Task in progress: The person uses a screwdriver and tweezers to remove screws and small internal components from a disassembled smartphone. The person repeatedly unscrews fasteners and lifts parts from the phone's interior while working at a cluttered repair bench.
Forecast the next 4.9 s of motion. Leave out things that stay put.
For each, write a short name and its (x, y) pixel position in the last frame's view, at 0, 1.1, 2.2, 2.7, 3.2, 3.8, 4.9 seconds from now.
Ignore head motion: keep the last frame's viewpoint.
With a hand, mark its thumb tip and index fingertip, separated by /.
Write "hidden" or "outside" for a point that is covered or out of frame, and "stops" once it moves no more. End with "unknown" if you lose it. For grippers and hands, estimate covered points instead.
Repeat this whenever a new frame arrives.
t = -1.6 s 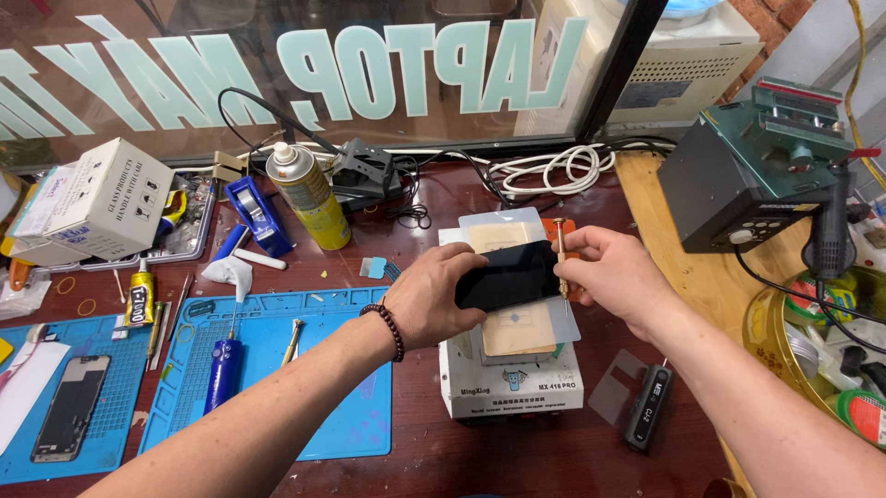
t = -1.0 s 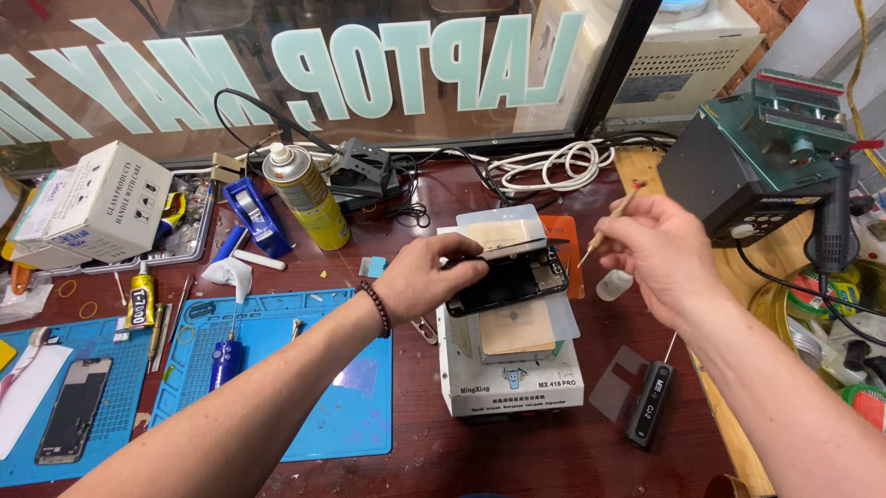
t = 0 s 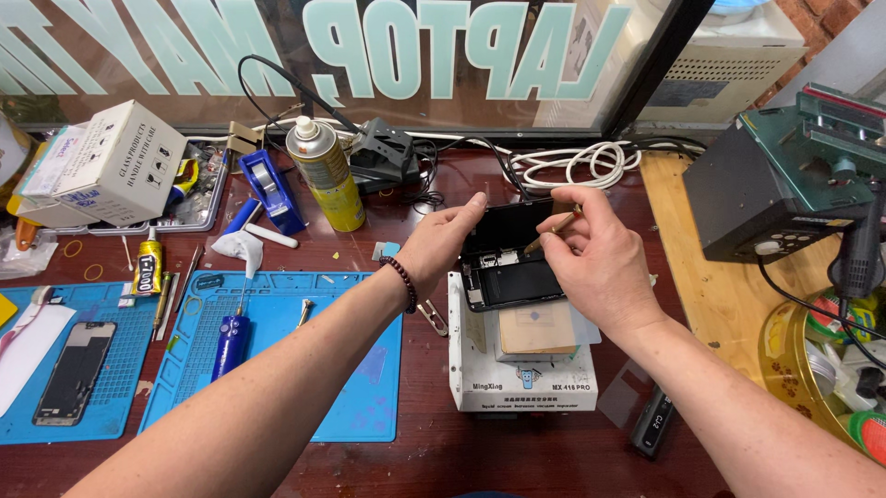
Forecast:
black smartphone: (512, 267) (529, 276) (534, 272) (534, 272) (534, 272) (534, 272) (542, 272)
thin screwdriver with red cap: (552, 231) (649, 206) (301, 285) hidden hidden (275, 306) (275, 306)
brass precision screwdriver: (303, 315) (303, 315) (303, 315) (296, 328) (291, 294) (580, 197) (603, 288)
left hand: (479, 198)/(496, 230) (493, 258)/(496, 245) (309, 298)/(295, 303) (294, 311)/(286, 311) (316, 297)/(309, 293) (513, 263)/(506, 199) (488, 306)/(499, 259)
right hand: (547, 237)/(557, 199) (646, 184)/(642, 186) (420, 247)/(417, 238) (449, 241)/(440, 237) (456, 242)/(446, 236) (598, 174)/(585, 182) (590, 268)/(582, 284)

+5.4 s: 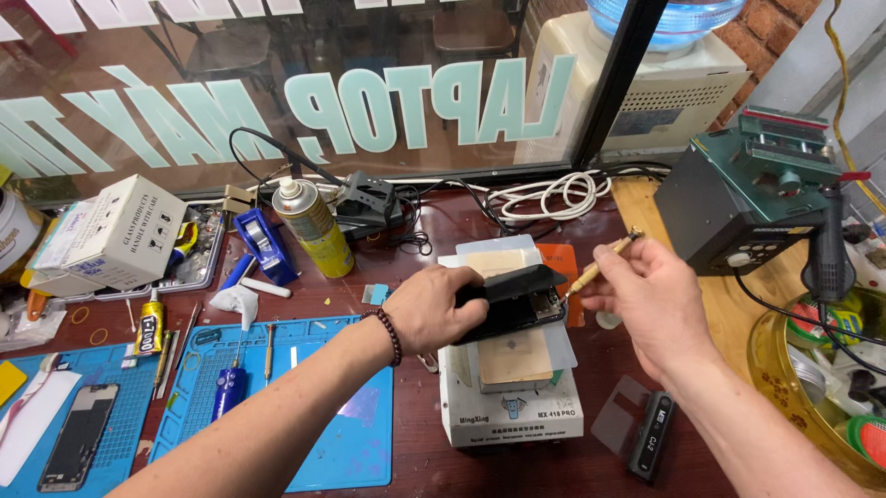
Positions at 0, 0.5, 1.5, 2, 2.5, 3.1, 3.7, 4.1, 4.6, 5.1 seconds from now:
black smartphone: (512, 302) (494, 297) (492, 298) (490, 298) (491, 297) (490, 297) (496, 296) (502, 296) (495, 296) (493, 296)
brass precision screwdriver: (595, 268) (542, 259) (529, 260) (512, 276) (512, 274) (517, 269) (532, 266) (558, 265) (534, 271) (518, 269)
left hand: (477, 307)/(474, 292) (469, 248)/(475, 278) (473, 241)/(487, 267) (473, 241)/(486, 268) (475, 240)/(488, 268) (474, 240)/(487, 264) (471, 240)/(483, 266) stops
right hand: (601, 249)/(598, 259) (537, 259)/(547, 235) (527, 260)/(531, 233) (496, 267)/(521, 266) (507, 263)/(527, 259) (505, 271)/(509, 260) (525, 265)/(525, 249) (551, 262)/(552, 252) (528, 270)/(532, 258) (512, 274)/(519, 258)

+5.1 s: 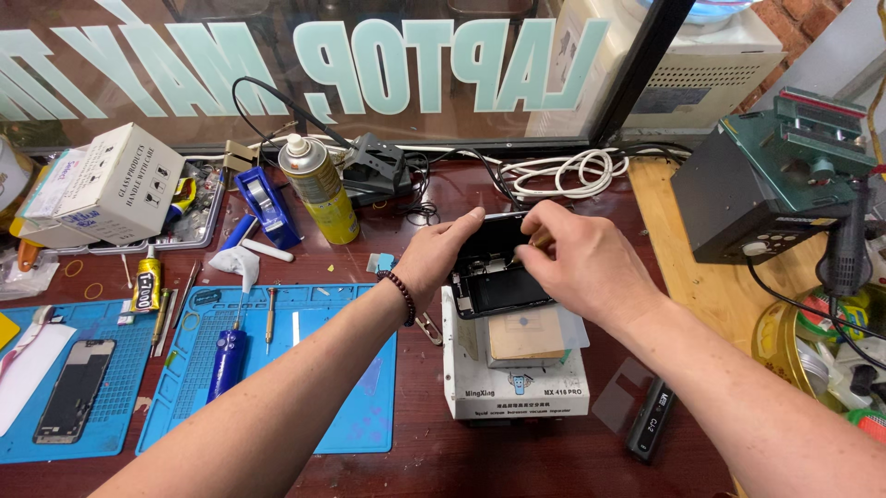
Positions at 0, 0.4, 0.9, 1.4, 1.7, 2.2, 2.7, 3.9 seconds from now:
black smartphone: (501, 273) (500, 273) (513, 272) (514, 283) stops
brass precision screwdriver: (530, 246) (520, 246) (544, 239) (646, 242) (633, 243) (548, 236) (572, 229) (611, 229)
left hand: (476, 212)/(488, 240) (480, 211)/(491, 239) (481, 212)/(490, 238) (489, 273)/(485, 259) (481, 322)/(482, 268) (496, 258)/(485, 249) (446, 232)/(443, 235) (470, 263)/(459, 235)
right hand: (524, 251)/(532, 235) (514, 240)/(508, 225) (540, 242)/(538, 225) (659, 230)/(660, 215) (644, 231)/(648, 217) (562, 221)/(563, 210) (585, 216)/(590, 206) (620, 216)/(632, 193)

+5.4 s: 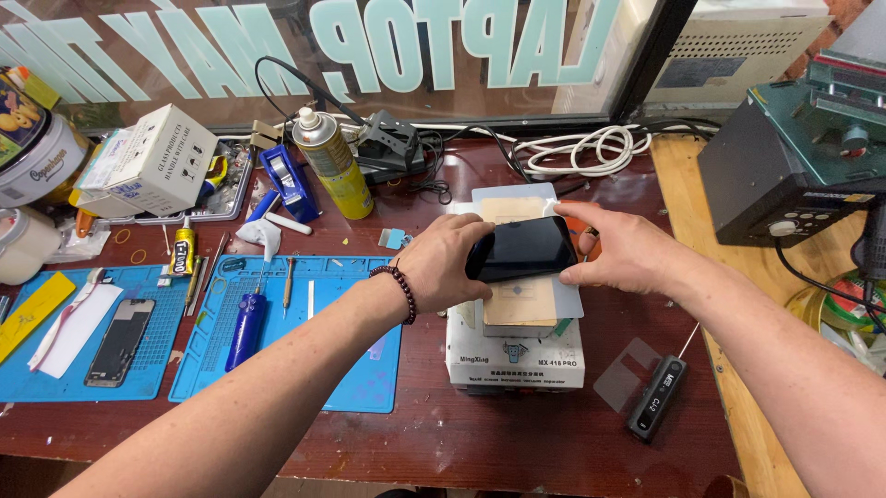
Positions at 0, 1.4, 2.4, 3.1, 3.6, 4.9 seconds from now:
black smartphone: (522, 249) (519, 250) (516, 252) (505, 256) (502, 256) (527, 251)
brass precision screwdriver: (587, 238) (550, 214) (533, 221) hidden hidden (555, 207)
left hand: (485, 296)/(491, 226) (484, 185)/(502, 213) (490, 183)/(507, 215) (489, 188)/(506, 220) (488, 184)/(506, 215) (497, 190)/(503, 194)
right hand: (563, 281)/(556, 203) (541, 205)/(555, 184) (529, 208)/(533, 193) (497, 214)/(509, 200) (501, 213)/(492, 199) (551, 202)/(554, 187)

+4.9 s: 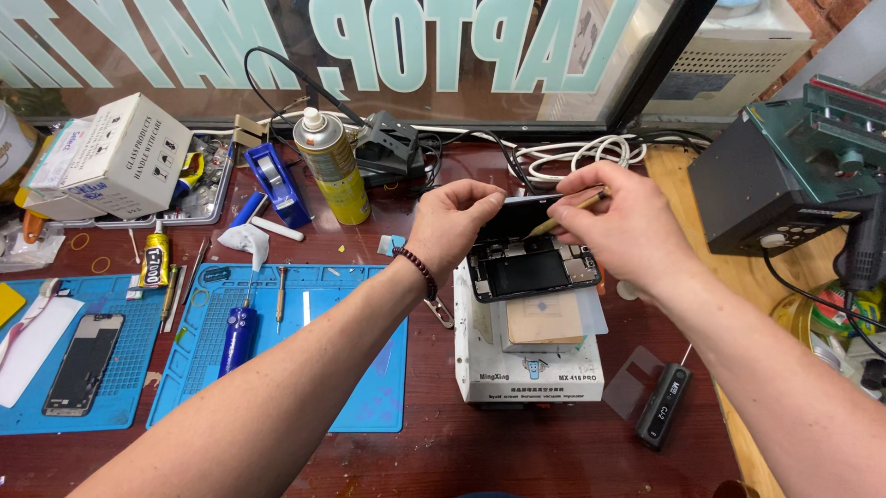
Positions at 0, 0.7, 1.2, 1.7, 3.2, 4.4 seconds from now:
brass precision screwdriver: (562, 217) (562, 178) (571, 203) (552, 223) (541, 220) (541, 224)
right hand: (559, 212)/(562, 197) (566, 167)/(570, 152) (567, 190)/(576, 173) (550, 213)/(555, 200) (531, 220)/(546, 206) (538, 220)/(546, 203)

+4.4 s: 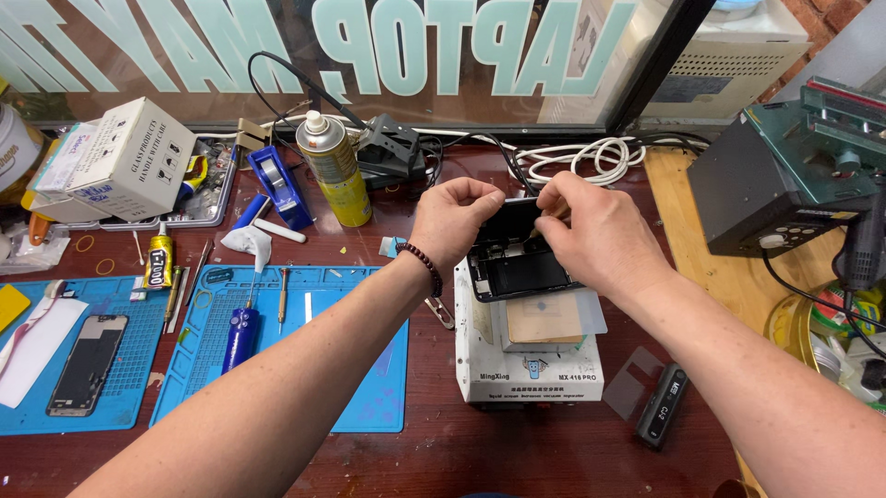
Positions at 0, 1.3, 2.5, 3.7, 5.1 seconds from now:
black smartphone: (523, 259) (532, 260) (532, 260) (531, 281) (534, 265)
brass precision screwdriver: (541, 225) (581, 181) (569, 235) (571, 260) (568, 230)
left hand: (499, 196)/(501, 200) (502, 201)/(503, 203) (502, 204)/(502, 209) (484, 242)/(483, 237) (505, 214)/(514, 224)
right hand: (537, 222)/(546, 205) (583, 167)/(591, 154) (560, 202)/(563, 200) (567, 225)/(569, 226) (568, 193)/(577, 184)

